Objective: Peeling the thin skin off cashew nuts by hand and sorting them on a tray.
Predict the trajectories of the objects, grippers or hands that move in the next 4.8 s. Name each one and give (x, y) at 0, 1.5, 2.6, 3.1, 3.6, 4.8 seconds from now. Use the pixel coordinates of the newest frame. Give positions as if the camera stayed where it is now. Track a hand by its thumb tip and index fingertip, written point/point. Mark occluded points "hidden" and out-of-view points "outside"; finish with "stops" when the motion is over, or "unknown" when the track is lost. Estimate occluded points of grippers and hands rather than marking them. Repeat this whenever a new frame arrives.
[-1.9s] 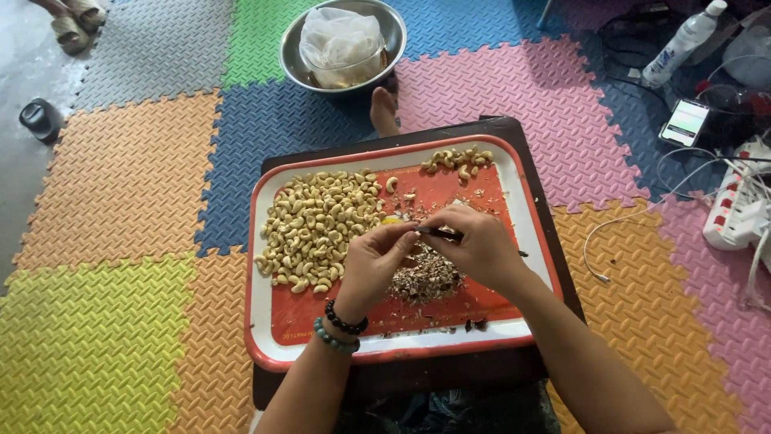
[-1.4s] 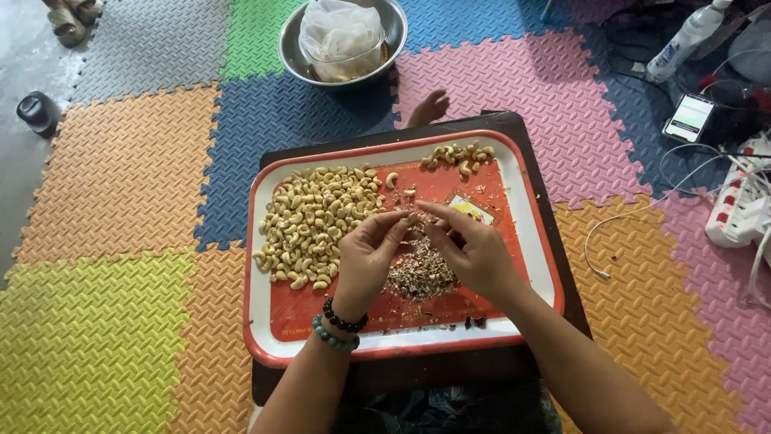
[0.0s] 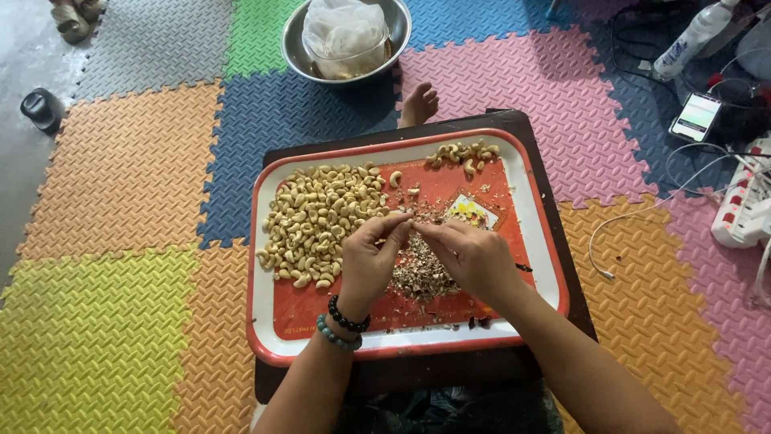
small black-handled peeling knife: (470, 247) (456, 242) (457, 242) (455, 241) (457, 244) (462, 244)
right hand: (426, 234)/(416, 226) (428, 237)/(420, 219) (428, 230)/(418, 210) (423, 233)/(420, 206) (425, 228)/(416, 208) (424, 228)/(411, 215)

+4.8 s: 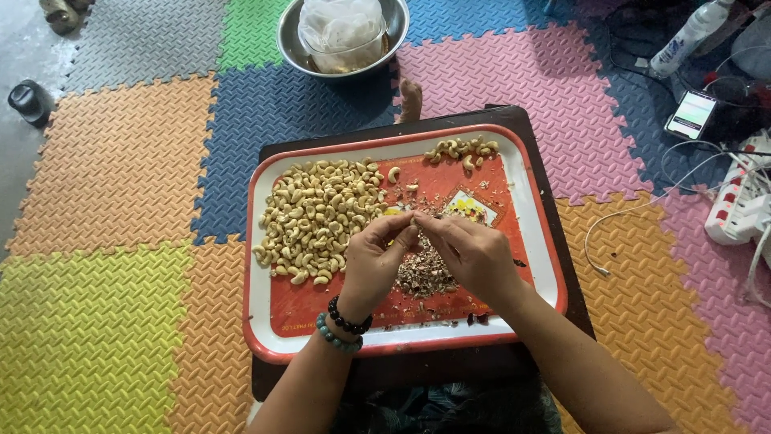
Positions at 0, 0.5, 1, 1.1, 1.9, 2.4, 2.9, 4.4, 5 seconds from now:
small black-handled peeling knife: (464, 242) (455, 242) (454, 241) (453, 243) (459, 245) (455, 246) (467, 234) (462, 244) (505, 192)
left hand: (415, 230)/(415, 214) (411, 226)/(411, 211) (401, 217)/(414, 208) (398, 216)/(413, 210) (402, 222)/(414, 220) (405, 222)/(418, 216) (402, 217)/(411, 212) (416, 228)/(408, 219) (383, 213)/(373, 193)
right hand: (426, 227)/(412, 213) (425, 232)/(415, 217) (426, 232)/(418, 220) (426, 234)/(416, 223) (428, 230)/(415, 220) (426, 232)/(414, 218) (444, 220)/(429, 203) (432, 228)/(422, 218) (475, 196)/(473, 157)

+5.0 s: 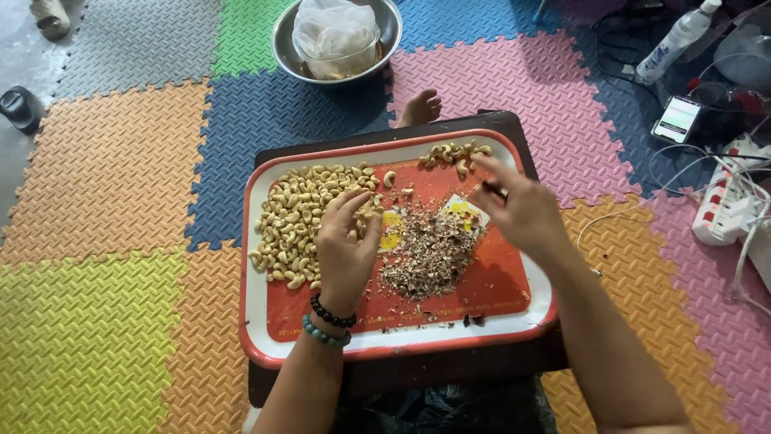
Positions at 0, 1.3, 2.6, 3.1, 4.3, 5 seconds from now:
small black-handled peeling knife: (500, 192) (450, 188) (460, 224) (460, 233) (451, 239) (452, 245)
cashew nut: hidden (432, 187) (416, 224) (423, 230) (414, 222) (414, 225)
left hand: (379, 213)/(369, 193) (407, 229)/(401, 202) (407, 229)/(410, 223) (419, 235)/(418, 225) (410, 227)/(412, 216) (409, 231)/(410, 218)
right hand: (470, 196)/(468, 157) (429, 196)/(425, 177) (427, 224)/(441, 175) (425, 226)/(435, 192) (421, 228)/(414, 212) (420, 233)/(414, 213)

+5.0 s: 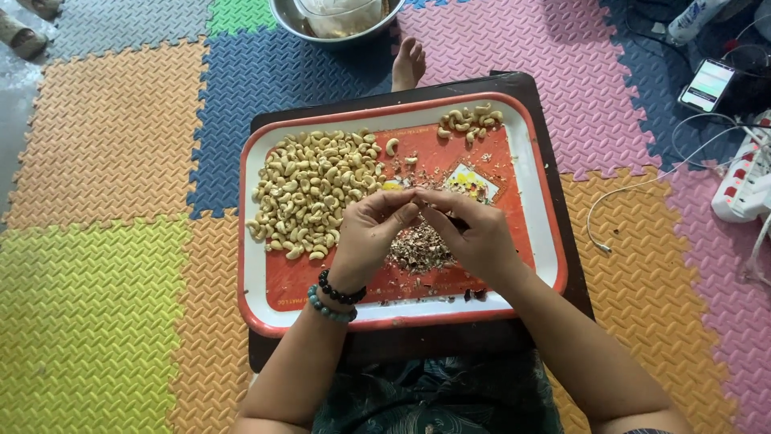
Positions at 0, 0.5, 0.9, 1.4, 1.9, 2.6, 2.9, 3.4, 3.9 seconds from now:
right hand: (425, 209)/(418, 188) (428, 200)/(419, 184) (425, 207)/(418, 182) (433, 203)/(419, 195) (429, 206)/(417, 199) (432, 206)/(422, 186) (437, 203)/(426, 187) (431, 206)/(419, 192) (429, 213)/(436, 157)

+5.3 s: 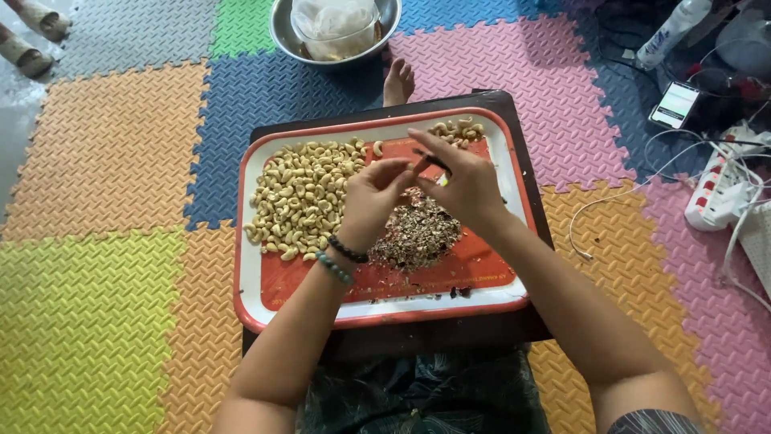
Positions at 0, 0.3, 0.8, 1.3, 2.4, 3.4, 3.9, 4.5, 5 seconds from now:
small black-handled peeling knife: (437, 164) (460, 194) (443, 215) (453, 211) (480, 137) (454, 201) (441, 213) (445, 220) (438, 218)
small cashew piece: (411, 168) (396, 184) (400, 193) (404, 198) hidden hidden hidden hidden hidden
cashew nut: hidden hidden hidden hidden (432, 130) (400, 192) (400, 197) stops
left hand: (411, 173)/(407, 159) (390, 184)/(396, 173) (404, 206)/(398, 196) (407, 207)/(399, 197) (384, 197)/(390, 189) (396, 198)/(399, 186) (394, 199)/(402, 193) (391, 199)/(399, 200) (393, 199)/(401, 201)
right hand: (413, 182)/(410, 129) (438, 183)/(425, 160) (414, 208)/(406, 189) (425, 199)/(415, 188) (435, 130)/(437, 118) (427, 186)/(414, 172) (414, 207)/(402, 188) stops

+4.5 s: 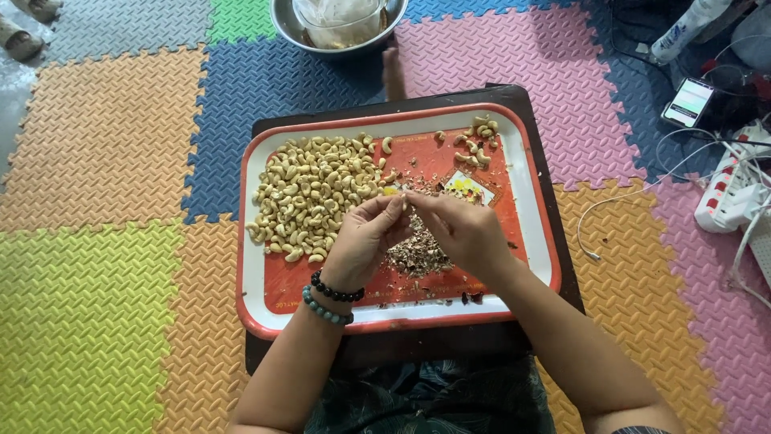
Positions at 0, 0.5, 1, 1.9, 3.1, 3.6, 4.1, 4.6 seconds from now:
small black-handled peeling knife: (455, 224) (448, 222) (447, 219) (462, 211) (489, 174) (464, 207) (453, 210) (450, 214)
cashew nut: hidden hidden hidden hidden (449, 178) (406, 202) (401, 193) (405, 195)
left hand: (397, 200)/(405, 200) (399, 200)/(408, 202) (398, 200)/(406, 203) (394, 195)/(405, 185) (406, 204)/(411, 184) (400, 197)/(403, 182) (393, 194)/(399, 178) (400, 198)/(410, 179)
right hand: (421, 205)/(407, 192) (421, 210)/(410, 191) (424, 211)/(412, 192) (437, 198)/(426, 181) (442, 184)/(455, 134) (434, 195)/(420, 177) (428, 206)/(418, 183) (426, 208)/(413, 190)

